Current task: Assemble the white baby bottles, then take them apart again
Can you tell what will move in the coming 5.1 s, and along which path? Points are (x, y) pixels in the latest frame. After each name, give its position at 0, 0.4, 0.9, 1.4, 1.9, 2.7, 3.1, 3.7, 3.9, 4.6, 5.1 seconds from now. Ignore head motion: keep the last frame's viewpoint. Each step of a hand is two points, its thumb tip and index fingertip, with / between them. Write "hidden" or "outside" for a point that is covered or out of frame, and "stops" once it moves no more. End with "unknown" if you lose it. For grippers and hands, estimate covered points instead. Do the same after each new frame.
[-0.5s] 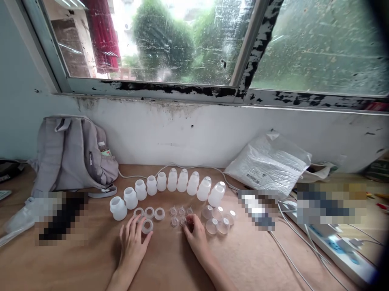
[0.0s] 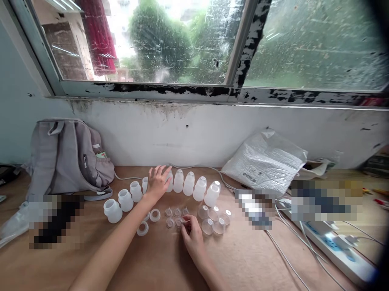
white baby bottle body: (169, 183) (168, 183) (172, 238) (181, 261) (183, 268) (171, 248) (173, 250) (163, 261) (155, 256) (164, 257) (165, 258)
clear bottle cap: (170, 188) (171, 202) (174, 226) (185, 227) (202, 213) (229, 226) (228, 226) stops
white screw collar ring: hidden hidden hidden hidden (187, 246) (168, 222) (173, 224) (173, 233) (165, 226) (175, 231) (176, 232)
clear silicone nipple: hidden hidden hidden hidden (189, 236) (168, 212) (173, 215) (176, 225) (167, 218) (178, 222) (179, 223)
left hand: (170, 178)/(171, 168) (170, 183)/(170, 175) (176, 244)/(173, 223) (189, 268)/(189, 260) (179, 271)/(193, 272) (170, 238)/(179, 234) (178, 249)/(180, 247) (156, 253)/(168, 266) (151, 247)/(159, 257) (163, 251)/(176, 259) (164, 251)/(178, 261)
right hand: (184, 225)/(183, 220) (185, 224)/(183, 220) (190, 226)/(185, 223) (184, 223)/(181, 223) (205, 208)/(200, 205) (228, 226)/(232, 220) (204, 220)/(203, 214) (171, 235)/(164, 227) (171, 231)/(164, 213) (179, 209)/(184, 215) (181, 210)/(183, 215)

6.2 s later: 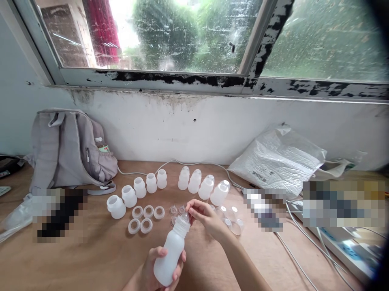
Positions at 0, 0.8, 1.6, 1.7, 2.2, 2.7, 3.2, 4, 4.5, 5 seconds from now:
white baby bottle body: (170, 255) (169, 228) (173, 187) (172, 183) (172, 179) stops
white screw collar ring: (182, 224) (182, 240) (182, 240) (182, 240) (182, 240) (181, 239) (184, 248) (155, 230) stops
clear silicone nipple: (185, 216) (182, 237) (182, 237) (182, 237) (182, 237) (181, 235) (185, 243) (187, 236) (190, 231) (193, 223)
left hand: (168, 249)/(184, 261) (174, 235)/(170, 221) (179, 245)/(173, 223) (181, 250)/(178, 227) (182, 253)/(181, 236) (180, 252)/(182, 233) (181, 255)/(184, 241) (159, 238)/(154, 225) (158, 236)/(154, 223) (163, 244)/(164, 246)
right hand: (190, 208)/(187, 211) (184, 227)/(179, 220) (178, 184)/(177, 185) (175, 181)/(175, 182) (175, 176)/(173, 176) (177, 238)/(180, 230) (182, 248)/(188, 248) (189, 242)/(189, 236) (194, 237)/(192, 228) (197, 227)/(194, 218)

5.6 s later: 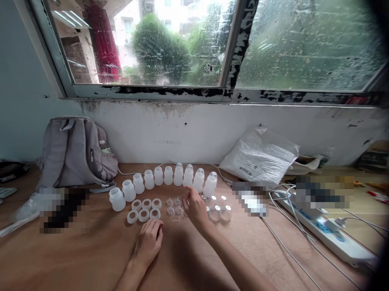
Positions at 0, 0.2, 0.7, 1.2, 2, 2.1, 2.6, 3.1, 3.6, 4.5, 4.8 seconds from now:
white baby bottle body: (178, 176) (178, 177) (177, 183) (183, 248) (185, 254) (176, 250) (178, 252) (180, 254) (178, 249) (173, 235) (174, 228)
clear bottle cap: (179, 167) (180, 167) (187, 179) (207, 237) (225, 221) (230, 216) (233, 227) stops
white screw collar ring: hidden hidden hidden (200, 240) (201, 242) (192, 239) (195, 240) (197, 244) (193, 234) (186, 216) (186, 207)
clear silicone nipple: hidden hidden hidden hidden (207, 239) (198, 235) (201, 238) (203, 242) (199, 230) (191, 211) (189, 201)
left hand: (159, 229)/(165, 228) (158, 231)/(165, 229) (163, 229)/(164, 216) (183, 261)/(183, 241) (181, 261)/(182, 243) (176, 256)/(177, 239) (177, 260)/(179, 239) (179, 262)/(181, 239) (178, 257)/(178, 236) (170, 219)/(182, 240) (169, 214)/(184, 229)
right hand: (187, 196)/(185, 187) (182, 173)/(181, 164) (182, 185)/(182, 180) (202, 228)/(207, 240) (222, 210)/(225, 223) (229, 205)/(231, 218) (234, 223)/(235, 221) (234, 229)/(236, 221) (198, 229)/(197, 231) (186, 221)/(187, 199) (193, 199)/(193, 201)

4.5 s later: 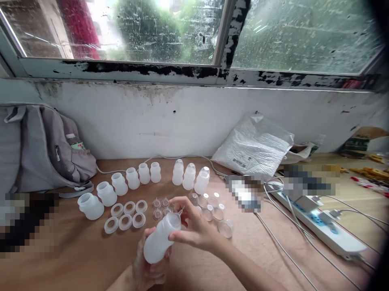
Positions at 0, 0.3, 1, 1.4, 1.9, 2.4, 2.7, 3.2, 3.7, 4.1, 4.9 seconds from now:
white baby bottle body: (160, 240) (161, 231) (169, 241) (169, 241) (163, 237) (165, 237) (162, 237) (162, 230) (150, 224) (163, 175) (164, 174)
white screw collar ring: (173, 221) (173, 210) (182, 218) (182, 218) (178, 216) (181, 216) (187, 209) (182, 240) stops
clear silicone nipple: (178, 215) (177, 203) (186, 210) (186, 211) (183, 209) (187, 210) (190, 205) (182, 237) stops
left hand: (154, 227)/(167, 255) (153, 222)/(169, 240) (158, 230)/(180, 243) (159, 230)/(180, 243) (154, 225)/(176, 245) (156, 226)/(178, 247) (161, 247)/(172, 240) (166, 236)/(165, 229) (156, 236)/(148, 217) (139, 218)/(140, 207) (143, 220)/(143, 210)
right hand: (170, 237)/(172, 206) (180, 206)/(181, 205) (178, 206)/(185, 211) (182, 207)/(193, 213) (188, 215)/(184, 207) (189, 207)/(189, 208) (192, 205)/(193, 207) (177, 224)/(176, 218) (157, 214)/(160, 215) (167, 170)/(167, 170) (164, 169)/(164, 167)

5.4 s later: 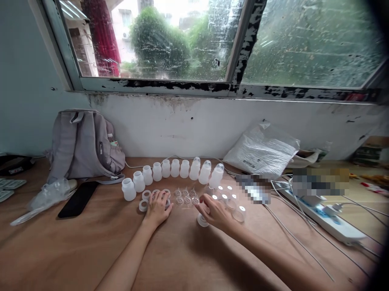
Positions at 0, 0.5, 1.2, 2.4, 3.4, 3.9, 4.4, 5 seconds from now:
white baby bottle body: (194, 171) (194, 171) (194, 171) (194, 171) (194, 173) (190, 223) (180, 219) (185, 222)
clear bottle cap: (197, 161) (197, 161) (197, 161) (197, 161) (199, 164) (212, 209) (235, 194) (231, 211)
white screw collar ring: (203, 220) (193, 224) (178, 228) (143, 218) stops
clear silicone nipple: (198, 220) (193, 222) (181, 224) (184, 210) stops
white collar with clear nipple: hidden hidden hidden hidden hidden (206, 213) (199, 207) (203, 209)
right hand: (197, 205)/(200, 205) (192, 217)/(196, 222) (180, 225)/(189, 224) (189, 211)/(187, 209) (195, 165)/(198, 161) (211, 205)/(205, 203) (233, 194)/(231, 190) (225, 210)/(227, 203)

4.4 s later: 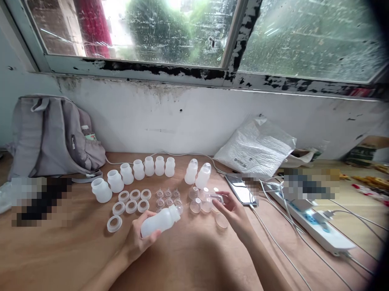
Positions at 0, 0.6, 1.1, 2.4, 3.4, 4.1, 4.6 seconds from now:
white baby bottle body: (157, 223) (163, 226) (158, 227) (153, 216) (157, 217) (155, 215) (151, 205)
clear bottle cap: (216, 200) (212, 218) (208, 220) stops
white collar with clear nipple: (176, 213) (180, 216) (174, 206) (169, 202) (173, 204) (172, 200) (173, 218)
left hand: (160, 231)/(158, 223) (165, 235)/(162, 222) (157, 228)/(159, 231) (145, 207)/(153, 224) (149, 211)/(156, 212) (146, 208)/(154, 214) (148, 210)/(150, 202)
right hand: (214, 200)/(214, 194) (206, 215)/(209, 206) (166, 202)/(175, 213) (175, 193)/(180, 199) (174, 195)/(179, 201) (176, 201)/(174, 194) (179, 217)/(174, 214)

